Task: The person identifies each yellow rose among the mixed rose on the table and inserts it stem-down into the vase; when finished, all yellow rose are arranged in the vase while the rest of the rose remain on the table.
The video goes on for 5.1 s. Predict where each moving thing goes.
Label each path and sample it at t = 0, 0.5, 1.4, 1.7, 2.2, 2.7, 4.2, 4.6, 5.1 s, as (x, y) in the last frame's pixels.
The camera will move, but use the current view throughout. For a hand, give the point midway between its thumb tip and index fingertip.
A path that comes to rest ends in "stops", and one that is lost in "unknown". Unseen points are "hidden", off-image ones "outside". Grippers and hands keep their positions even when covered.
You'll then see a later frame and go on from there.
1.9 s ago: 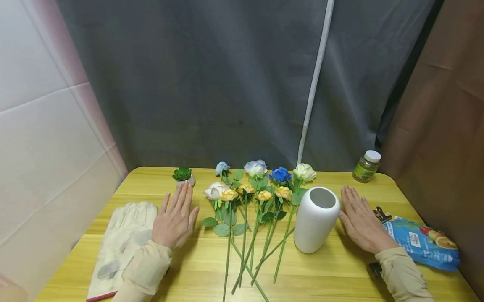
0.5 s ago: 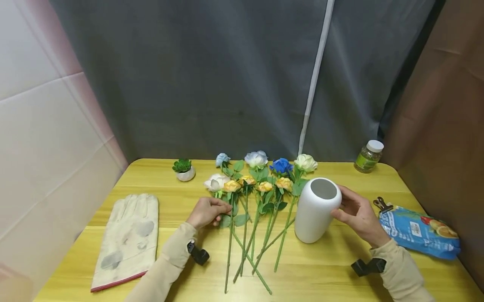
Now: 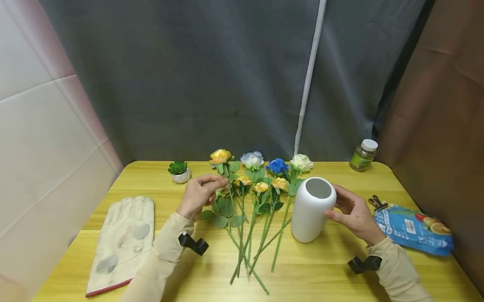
yellow rose: (231, 193) (236, 140) (288, 152) (307, 159) (339, 182) stops
yellow rose: (244, 216) (244, 216) (244, 216) (244, 216) (244, 216) (244, 216) (236, 207) (236, 205) (247, 186)
left hand: (217, 180) (219, 136) (273, 150) (294, 163) (304, 177) (247, 180) (227, 202) (226, 198) (237, 183)

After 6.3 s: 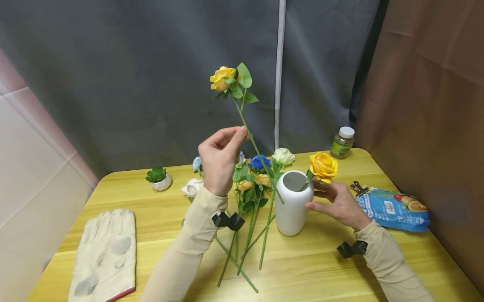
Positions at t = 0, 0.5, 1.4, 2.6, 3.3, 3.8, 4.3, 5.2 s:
yellow rose: (245, 124) (247, 116) (283, 137) (296, 162) stops
yellow rose: (256, 213) (256, 213) (256, 213) (256, 213) (256, 213) (254, 212) (244, 200) (250, 172)
left hand: (236, 130) (239, 119) (274, 152) (250, 175) (250, 196) (246, 198) (235, 185) (235, 161)

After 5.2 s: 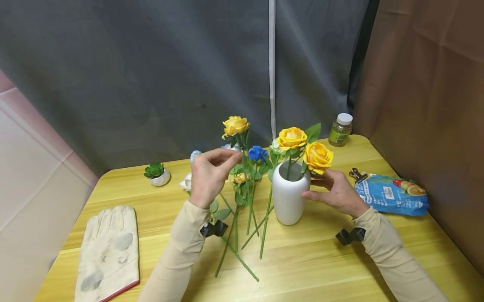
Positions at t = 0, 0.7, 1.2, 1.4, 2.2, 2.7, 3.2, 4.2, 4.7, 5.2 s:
yellow rose: (245, 164) (227, 123) (215, 112) (230, 115) (276, 146) (276, 155) stops
yellow rose: (235, 215) (235, 215) (235, 215) (235, 215) (235, 215) (235, 215) (235, 215) (235, 215) (238, 211) (238, 197)
left hand: (231, 154) (208, 117) (196, 104) (210, 108) (265, 154) (267, 164) (254, 164) (225, 193) (228, 195) (226, 181)

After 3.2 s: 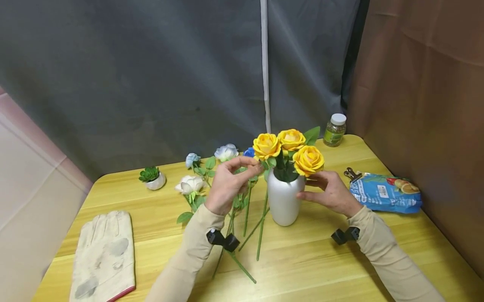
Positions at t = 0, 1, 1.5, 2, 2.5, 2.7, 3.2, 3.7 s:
yellow rose: (231, 218) (231, 218) (235, 214) (234, 200) (221, 162) (207, 140) (195, 119) (227, 141)
left hand: (249, 166) (221, 195) (225, 197) (222, 183) (201, 146) (185, 128) (175, 113) (211, 132)

